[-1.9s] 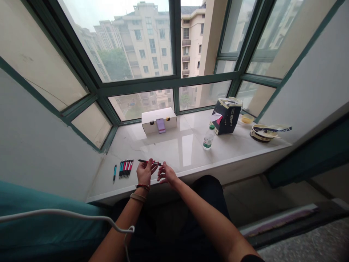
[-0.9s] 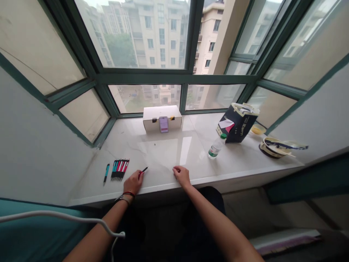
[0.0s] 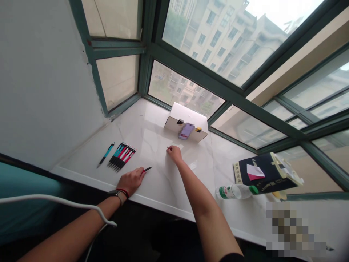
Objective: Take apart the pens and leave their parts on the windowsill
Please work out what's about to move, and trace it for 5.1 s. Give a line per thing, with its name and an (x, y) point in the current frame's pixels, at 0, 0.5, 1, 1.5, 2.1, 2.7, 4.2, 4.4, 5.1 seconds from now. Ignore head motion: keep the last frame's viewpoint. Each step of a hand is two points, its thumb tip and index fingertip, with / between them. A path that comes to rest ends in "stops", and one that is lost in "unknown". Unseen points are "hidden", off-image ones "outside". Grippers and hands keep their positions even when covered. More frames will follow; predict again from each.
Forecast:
red pen barrel: (143, 172) (143, 172) (143, 172) (143, 171) (143, 172) (143, 172) (146, 175) (157, 186) (170, 196)
black pen grip section: (148, 169) (148, 169) (148, 169) (148, 168) (147, 169) (147, 168) (151, 173) (163, 184) (174, 194)
left hand: (145, 173)/(143, 174) (145, 173)/(143, 174) (146, 173)/(143, 174) (145, 173)/(143, 174) (145, 172)/(143, 174) (145, 172)/(143, 174) (148, 178)/(147, 176) (158, 189)/(158, 185) (171, 198)/(168, 200)
right hand: (168, 150)/(168, 150) (167, 150)/(167, 150) (165, 149)/(164, 147) (164, 152)/(163, 152) (170, 153)/(169, 151) (169, 149)/(168, 149) (172, 186)/(170, 186) (173, 185)/(166, 190) (176, 190)/(175, 199)

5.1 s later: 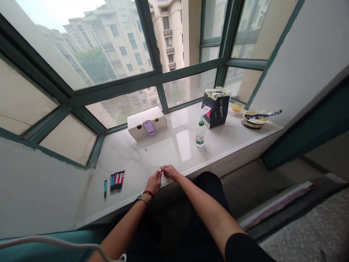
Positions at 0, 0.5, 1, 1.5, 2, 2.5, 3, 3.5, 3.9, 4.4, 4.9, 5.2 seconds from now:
red pen barrel: (160, 173) (162, 174) (162, 176) (160, 176) (157, 182) (145, 184) (142, 192) (143, 195) (145, 194) (143, 193) (149, 173) (152, 175)
black pen grip section: (162, 170) (163, 172) (161, 173) (160, 175) (158, 177) (148, 179) (147, 185) (149, 187) (153, 182) (164, 163) (163, 164) (161, 164)
left hand: (161, 174)/(162, 177) (164, 171)/(162, 177) (164, 173)/(164, 179) (162, 175)/(164, 179) (157, 179)/(156, 189) (148, 184)/(146, 195) (143, 193)/(144, 204) (143, 194)/(149, 201) (147, 192)/(150, 202) (147, 191)/(147, 199) (154, 174)/(153, 171) (153, 174)/(155, 177)
right hand: (160, 167)/(165, 172) (161, 167)/(164, 174) (160, 169)/(164, 174) (159, 170)/(164, 174) (156, 174)/(161, 179) (147, 183)/(147, 181) (145, 190)/(145, 186) (140, 191)/(145, 188) (147, 191)/(146, 186) (159, 168)/(159, 165) stops

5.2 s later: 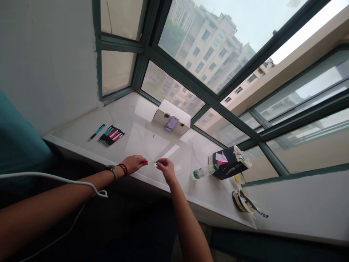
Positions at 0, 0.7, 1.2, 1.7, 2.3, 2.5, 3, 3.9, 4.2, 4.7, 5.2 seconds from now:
red pen barrel: (145, 162) (135, 157) stops
black pen grip section: (160, 162) (160, 154) (151, 151) stops
thin ink refill: (152, 162) (142, 154) (142, 154) (142, 154) (140, 155) (140, 155) (142, 153) stops
left hand: (148, 163)/(144, 166) (135, 157)/(134, 159) stops
right hand: (157, 163)/(159, 162) (160, 154)/(159, 154) (151, 151)/(149, 149) (153, 153)/(153, 148) (141, 154)/(141, 151) (143, 151)/(141, 151) (159, 140)/(159, 143) (156, 149)/(157, 151) (159, 151)/(157, 152) (159, 150)/(156, 148) (142, 144)/(140, 143)

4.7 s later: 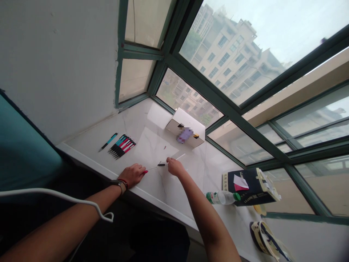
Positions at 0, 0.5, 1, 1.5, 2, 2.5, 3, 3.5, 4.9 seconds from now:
black pen grip section: (161, 164) (161, 164) (161, 164) (163, 164) (161, 170) stops
thin ink refill: (152, 169) (152, 168) (153, 168) (153, 167) (152, 167) (151, 168) (169, 170) (167, 164) hidden
right hand: (170, 166)/(167, 163) (153, 157)/(150, 156) (163, 162)/(163, 162) (162, 167)/(162, 164) (162, 167)/(163, 167) (148, 170)/(146, 172) (169, 168)/(169, 169) (166, 165)/(167, 165) (145, 175)/(147, 172)

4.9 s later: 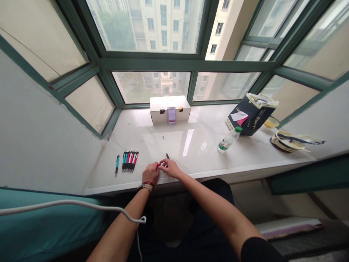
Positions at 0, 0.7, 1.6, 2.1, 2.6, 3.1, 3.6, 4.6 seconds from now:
red pen barrel: (159, 165) (166, 160) (161, 165) (159, 161) (159, 162) (159, 160) (158, 161) (160, 156)
right hand: (160, 167)/(160, 165) (170, 164)/(171, 163) (167, 164)/(168, 164) (173, 167)/(171, 161) (169, 167)/(169, 161) (176, 157)/(174, 157) (173, 146)/(170, 149) (159, 155)/(159, 156)

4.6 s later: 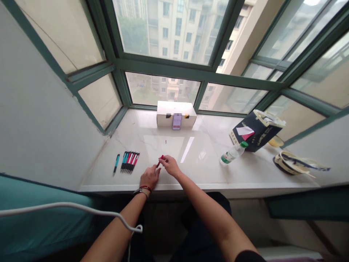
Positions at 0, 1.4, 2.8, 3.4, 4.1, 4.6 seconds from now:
red pen barrel: (160, 161) (169, 144) (169, 144) (166, 148) stops
left hand: (159, 169)/(157, 168) (158, 168)/(158, 166) (171, 146)/(167, 147) (167, 151)/(164, 154) stops
right hand: (160, 159)/(160, 160) (186, 151)/(185, 152) (196, 167)/(198, 159) stops

